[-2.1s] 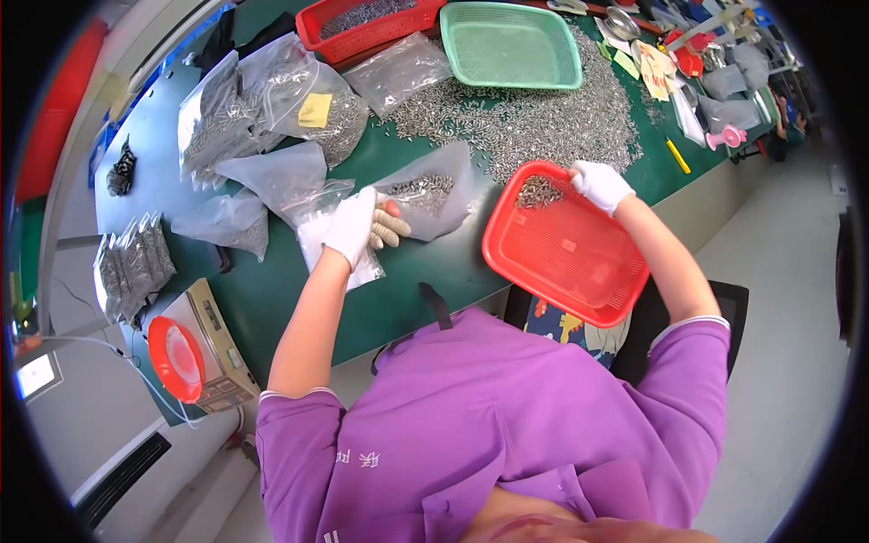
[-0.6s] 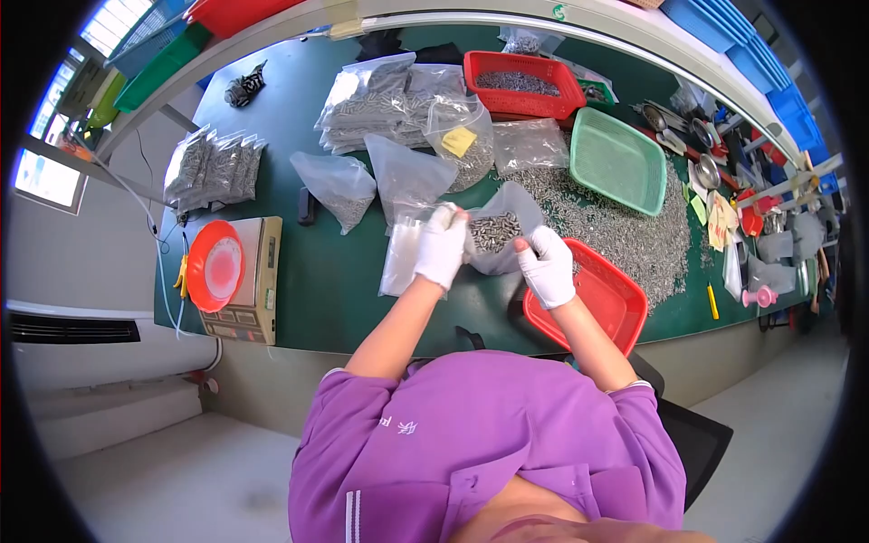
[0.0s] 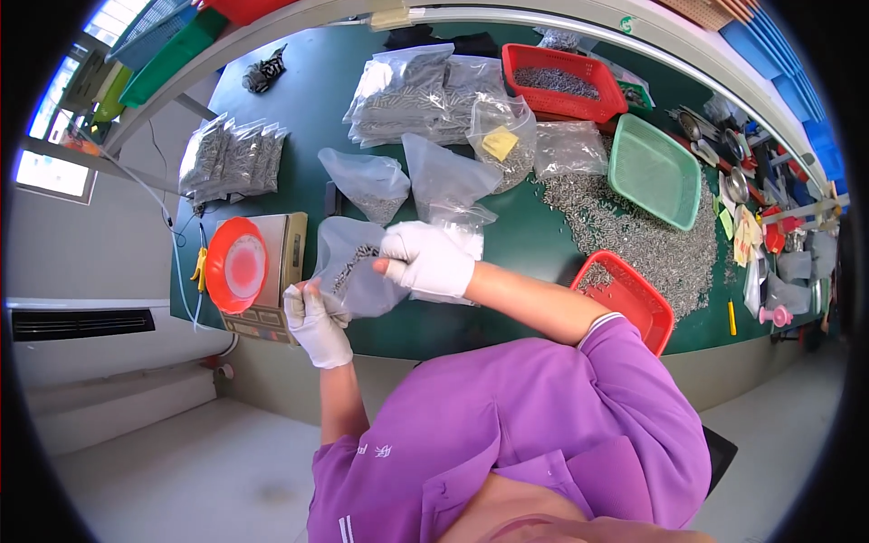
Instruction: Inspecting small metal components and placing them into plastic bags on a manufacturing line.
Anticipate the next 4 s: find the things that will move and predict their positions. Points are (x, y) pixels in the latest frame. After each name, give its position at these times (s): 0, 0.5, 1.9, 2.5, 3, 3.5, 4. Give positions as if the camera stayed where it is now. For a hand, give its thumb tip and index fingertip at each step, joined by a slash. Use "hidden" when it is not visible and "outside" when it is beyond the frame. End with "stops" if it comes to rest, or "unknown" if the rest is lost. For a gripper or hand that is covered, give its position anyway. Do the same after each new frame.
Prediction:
red plastic basket: (626, 301) (626, 301) (626, 301) (626, 301) (626, 301) (612, 312) (605, 317)
open plastic bag of metal parts: (356, 266) (377, 222) (383, 234) (392, 235) stops
flat pack of empty plastic bags: (455, 258) (455, 258) (500, 258) (502, 261) (500, 263) (493, 266) (493, 266)
left hand: (307, 279)/(317, 285) (333, 241)/(336, 239) (420, 267)/(381, 260) (363, 277)/(340, 264) (353, 341)/(330, 343) (368, 313)/(364, 302) (542, 327)/(535, 319)
right hand: (380, 267)/(394, 259) (417, 223)/(414, 211) (490, 291)/(483, 276) (524, 311)/(520, 302) (518, 325)/(511, 318) (612, 305)/(617, 297) (639, 361)/(643, 356)

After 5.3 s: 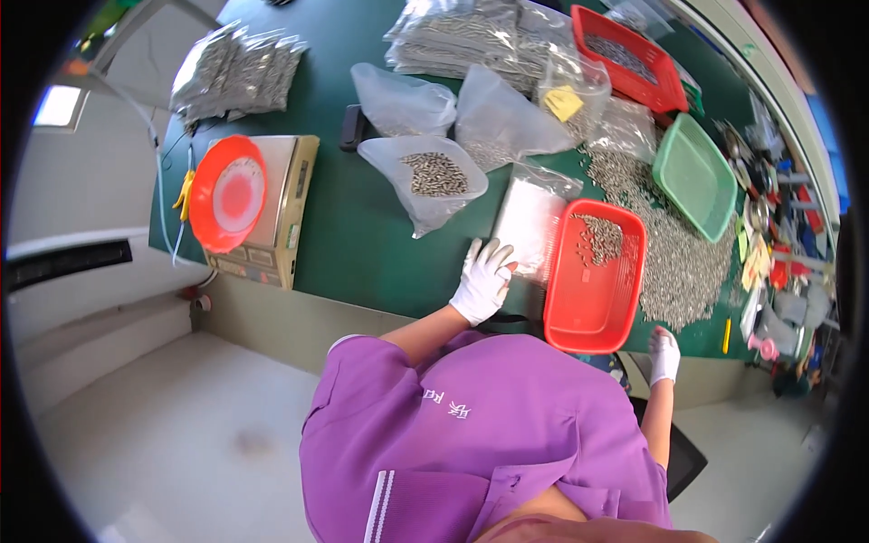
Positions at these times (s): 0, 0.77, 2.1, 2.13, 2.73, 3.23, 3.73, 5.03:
left hand: (506, 283)/(513, 262) (472, 272)/(460, 248) (472, 286)/(454, 276) (476, 289)/(457, 279) (639, 345)/(656, 341) (662, 283)/(673, 272) (656, 269)/(666, 259) (685, 299)/(681, 287)
right hand: (659, 331)/(654, 329) (633, 328)/(633, 334) (650, 342)/(644, 342) (649, 340)/(643, 340) (701, 297)/(700, 288) (702, 278)/(701, 274) (696, 277)/(695, 272) (682, 294)/(682, 286)

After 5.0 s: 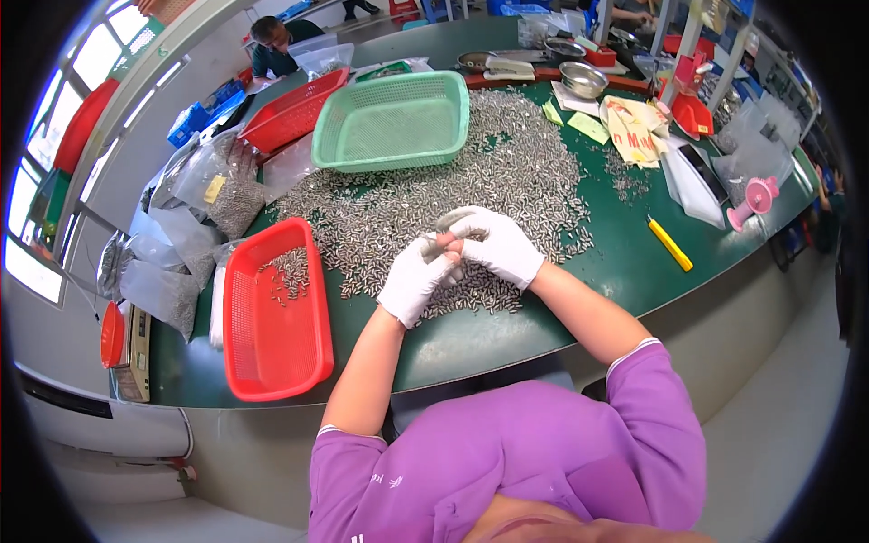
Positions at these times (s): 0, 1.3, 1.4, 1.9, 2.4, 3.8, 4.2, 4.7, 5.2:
left hand: (457, 250)/(455, 243) (421, 237)/(429, 243) (421, 239)/(432, 243) (425, 242)/(435, 245) (436, 247)/(442, 244) (423, 240)/(432, 245) (431, 243)/(438, 240) (423, 240)/(435, 241) (425, 243)/(427, 239)
right hand: (454, 250)/(445, 239) (469, 224)/(475, 225) (472, 217)/(475, 217) (464, 230)/(468, 227) (441, 242)/(437, 236) (453, 242)/(456, 239) (440, 242)/(435, 238) (456, 236)/(459, 233) (450, 229)/(453, 222)

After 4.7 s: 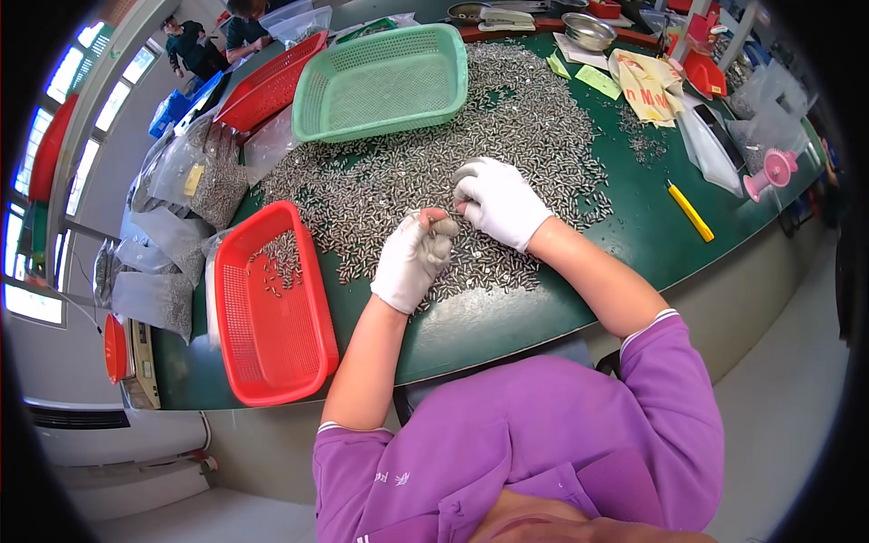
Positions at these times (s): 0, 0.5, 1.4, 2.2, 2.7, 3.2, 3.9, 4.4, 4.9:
right hand: (461, 206)/(465, 202) (455, 199)/(459, 191) (465, 198)/(466, 196) (453, 211)/(447, 198) (458, 202)/(458, 197) (464, 219)/(462, 209) (447, 215)/(439, 209) (460, 219)/(460, 215) (448, 213)/(444, 208)

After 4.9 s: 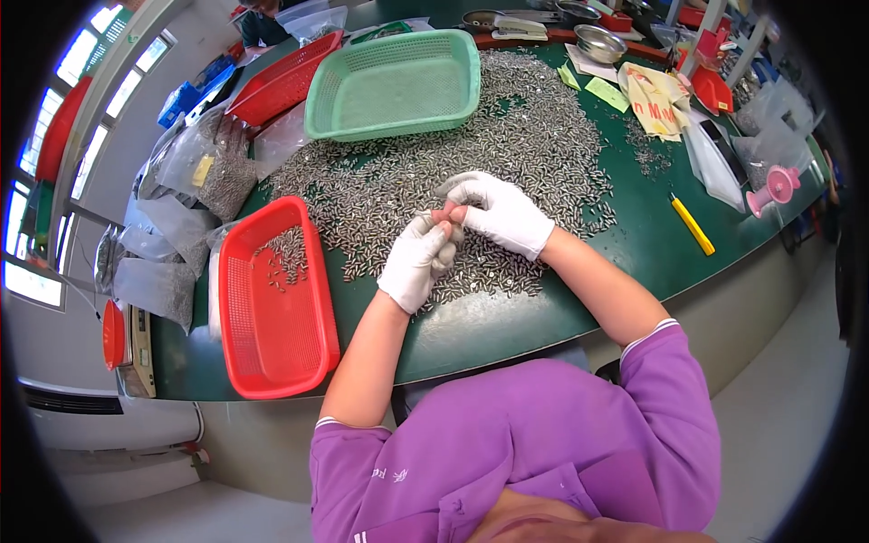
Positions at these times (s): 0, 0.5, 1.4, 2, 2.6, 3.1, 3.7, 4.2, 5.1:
left hand: (447, 221)/(451, 219) (429, 213)/(439, 218) (437, 217)/(438, 215) (416, 209)/(427, 209) (425, 212)/(433, 211) (441, 219)/(445, 215) (426, 211)/(442, 210) (449, 226)/(453, 224) (428, 213)/(446, 216)
right hand: (454, 215)/(450, 211) (464, 227)/(465, 221) (451, 219)/(448, 208) (466, 210)/(472, 207) (472, 201)/(475, 197) (459, 206)/(449, 199) (484, 207)/(483, 198) (453, 230)/(444, 220) (482, 210)/(482, 206)

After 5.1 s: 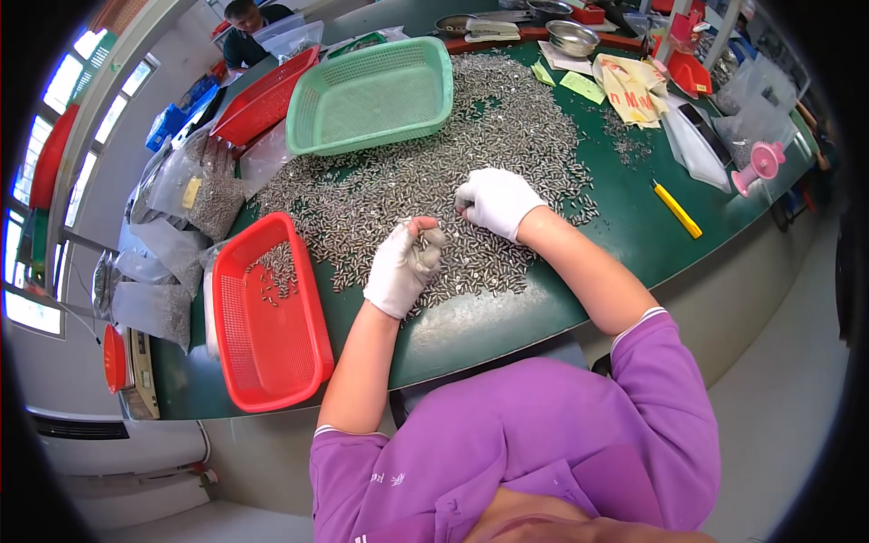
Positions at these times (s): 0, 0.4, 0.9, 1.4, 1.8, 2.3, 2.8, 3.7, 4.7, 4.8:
left hand: (410, 220)/(429, 222) (427, 227)/(434, 225) (428, 226)/(434, 227) (414, 222)/(428, 225) (427, 227)/(433, 222) (418, 222)/(430, 225) (426, 226)/(437, 225) (424, 227)/(432, 223) (405, 218)/(418, 217) (410, 220)/(420, 219)
right hand: (464, 213)/(465, 209) (448, 205)/(432, 194) (437, 226)/(410, 206) (456, 216)/(459, 211) (436, 223)/(430, 212) (454, 222)/(454, 218) (435, 226)/(430, 216) (436, 230)/(425, 218) (446, 220)/(449, 213) (445, 216)/(448, 208)

